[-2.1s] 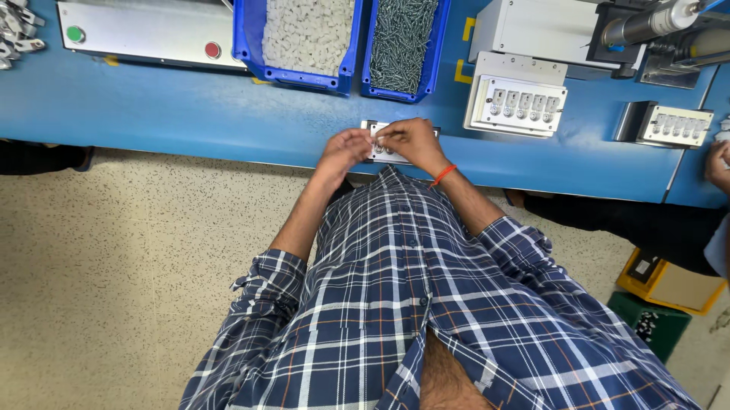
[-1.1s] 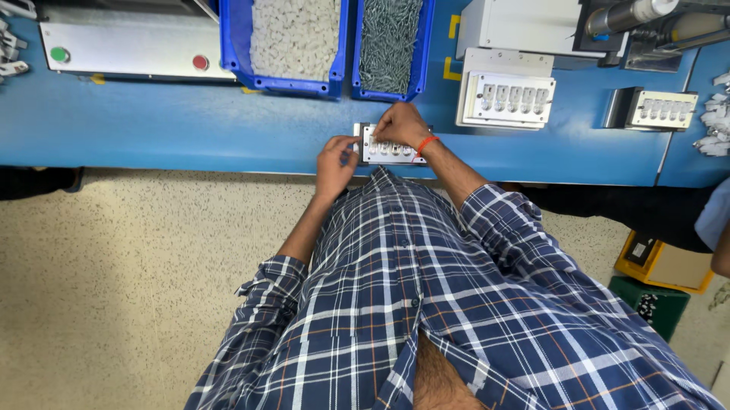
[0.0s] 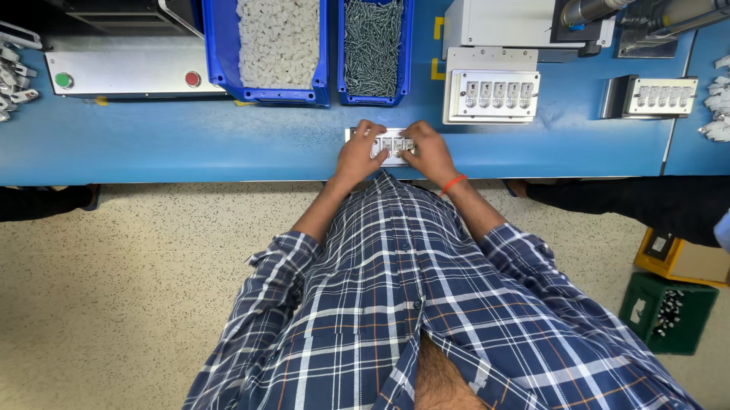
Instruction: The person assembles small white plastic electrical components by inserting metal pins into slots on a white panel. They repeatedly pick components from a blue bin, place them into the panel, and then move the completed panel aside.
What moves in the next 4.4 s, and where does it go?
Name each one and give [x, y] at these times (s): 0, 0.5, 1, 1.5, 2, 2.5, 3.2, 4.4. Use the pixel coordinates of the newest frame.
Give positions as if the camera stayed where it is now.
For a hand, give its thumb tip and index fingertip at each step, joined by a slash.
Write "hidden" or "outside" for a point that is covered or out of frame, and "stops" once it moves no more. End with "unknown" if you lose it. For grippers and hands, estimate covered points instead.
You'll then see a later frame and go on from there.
white five-slot panel: [387, 147] [387, 147] [387, 147] [387, 147] [388, 153] [367, 145] [586, 143] [652, 151]
white five-slot panel: [498, 95] [498, 95] [498, 95] [498, 95] [498, 95] [498, 95] [454, 88] [367, 142]
white five-slot panel: [663, 97] [663, 97] [663, 97] [663, 97] [663, 97] [663, 97] [663, 97] [496, 102]
handful of white electrical components: [388, 145] [362, 135] [328, 166] [217, 144] hidden hidden hidden hidden
left hand: [383, 150]/[379, 134] [354, 131]/[361, 126] [319, 141]/[343, 133] [206, 133]/[214, 120] outside [236, 131]/[249, 136] [464, 118]/[481, 54] [369, 163]/[375, 116]
right hand: [402, 150]/[404, 136] [400, 145]/[407, 131] [381, 146]/[390, 136] [218, 172]/[192, 147] [334, 165]/[331, 141] [360, 162]/[355, 131] [592, 149]/[592, 124] [500, 131]/[503, 77]

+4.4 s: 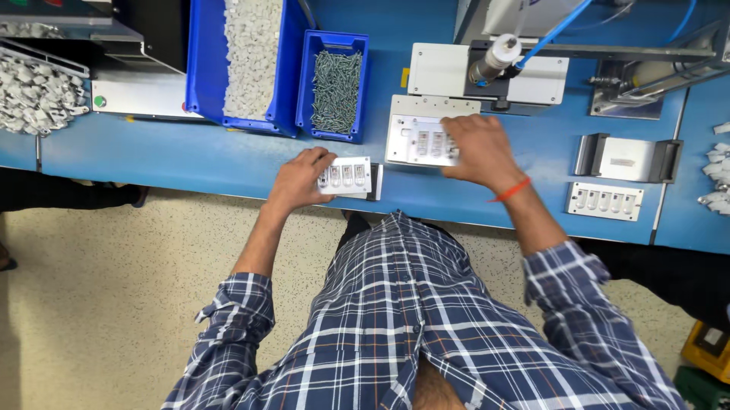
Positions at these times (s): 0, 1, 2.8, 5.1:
white five-slot panel: [443, 143] [425, 121] stops
left hand: [331, 195]/[334, 155] [331, 193]/[333, 155] [399, 214]/[406, 209] [287, 291]/[290, 295]
right hand: [450, 170]/[448, 121] [534, 68]/[534, 53] [422, 172]/[425, 169] [423, 207]/[427, 204]

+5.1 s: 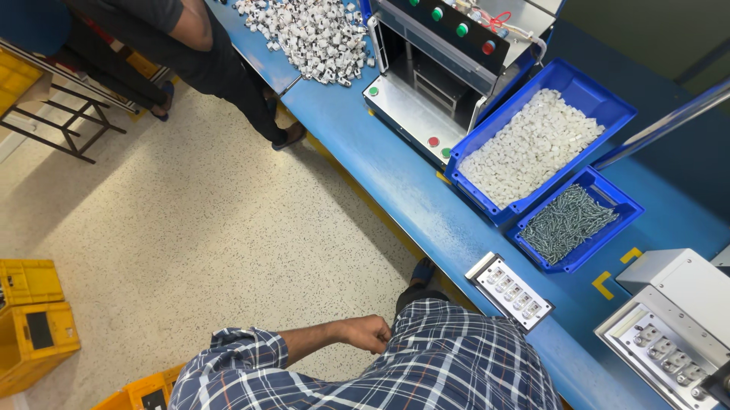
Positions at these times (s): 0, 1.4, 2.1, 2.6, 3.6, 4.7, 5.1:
bunch of metal pins: hidden hidden hidden hidden hidden [554, 280] [551, 301]
left hand: [380, 350]/[379, 354] [448, 266]/[456, 258] outside [379, 311]/[385, 327] [467, 260]/[478, 247] [553, 280]/[568, 282] [542, 298]/[552, 300]
right hand: [550, 387]/[551, 385] outside outside [699, 391]/[712, 393] [561, 260]/[564, 250] [561, 292]/[569, 287] [564, 304]/[571, 295]

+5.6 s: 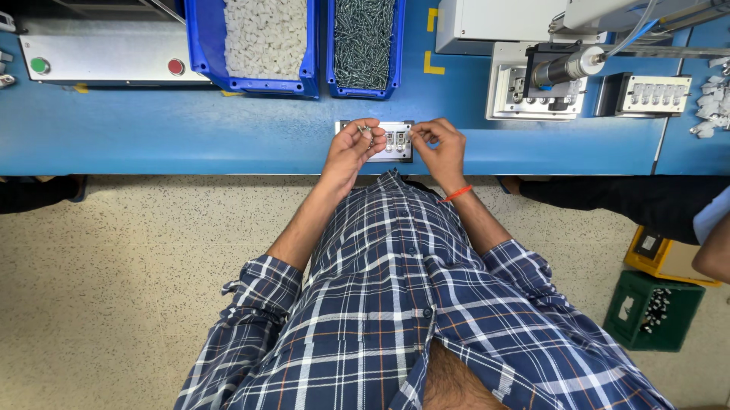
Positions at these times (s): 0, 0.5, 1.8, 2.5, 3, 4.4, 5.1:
bunch of metal pins: [366, 132] [364, 144] [369, 145] [372, 140] [358, 136] [350, 152] [364, 145]
left hand: [369, 132]/[378, 124] [367, 146]/[369, 135] [369, 151]/[371, 134] [373, 143]/[375, 131] [357, 139]/[360, 127] [354, 155]/[356, 145] [362, 150]/[360, 139]
right hand: [412, 134]/[414, 131] [408, 138]/[409, 134] [394, 137]/[395, 128] [385, 140]/[381, 137] [397, 138]/[399, 133] [386, 138]/[387, 134] [367, 148]/[366, 140]

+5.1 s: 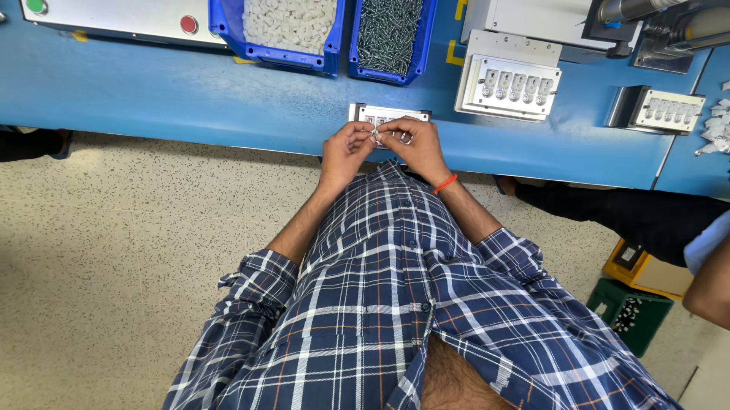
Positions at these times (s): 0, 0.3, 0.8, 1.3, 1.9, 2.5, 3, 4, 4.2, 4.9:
bunch of metal pins: [375, 134] [377, 130] [363, 120] [354, 131] [370, 137] hidden hidden hidden hidden hidden
bunch of small white plastic pieces: hidden hidden hidden hidden hidden hidden hidden [317, 47] [373, 126] [364, 142]
left hand: [372, 139]/[372, 127] [373, 137]/[374, 122] [360, 122]/[359, 108] [355, 135]/[355, 125] [365, 137]/[369, 133] [344, 125]/[344, 114] outside [312, 34]/[319, 34] [374, 112]/[379, 116] [361, 135]/[369, 131]
right hand: [379, 137]/[379, 129] [380, 136]/[381, 131] [394, 125]/[395, 121] [382, 129]/[384, 123] [377, 140]/[377, 133] [369, 129]/[370, 127] [395, 140]/[400, 128] [402, 123]/[401, 110] [394, 124]/[398, 106] [430, 134]/[428, 125]

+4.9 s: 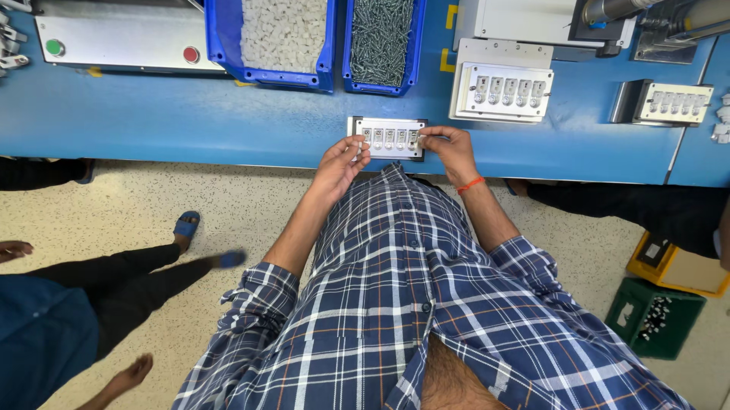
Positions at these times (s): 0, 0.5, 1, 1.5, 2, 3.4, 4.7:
bunch of small white plastic pieces: [359, 150] [359, 155] [363, 152] [375, 145] [358, 158] [375, 149] [364, 147]
left hand: [356, 143]/[363, 139] [361, 155]/[365, 147] [366, 156]/[371, 147] [382, 144]/[388, 140] [359, 147]/[365, 146] [377, 140]/[382, 148] [365, 147]/[368, 139]
right hand: [424, 139]/[421, 131] [417, 136]/[419, 129] [416, 134]/[416, 129] [402, 145]/[399, 138] [405, 136]/[406, 131] [383, 154]/[386, 140] [397, 133]/[396, 127]

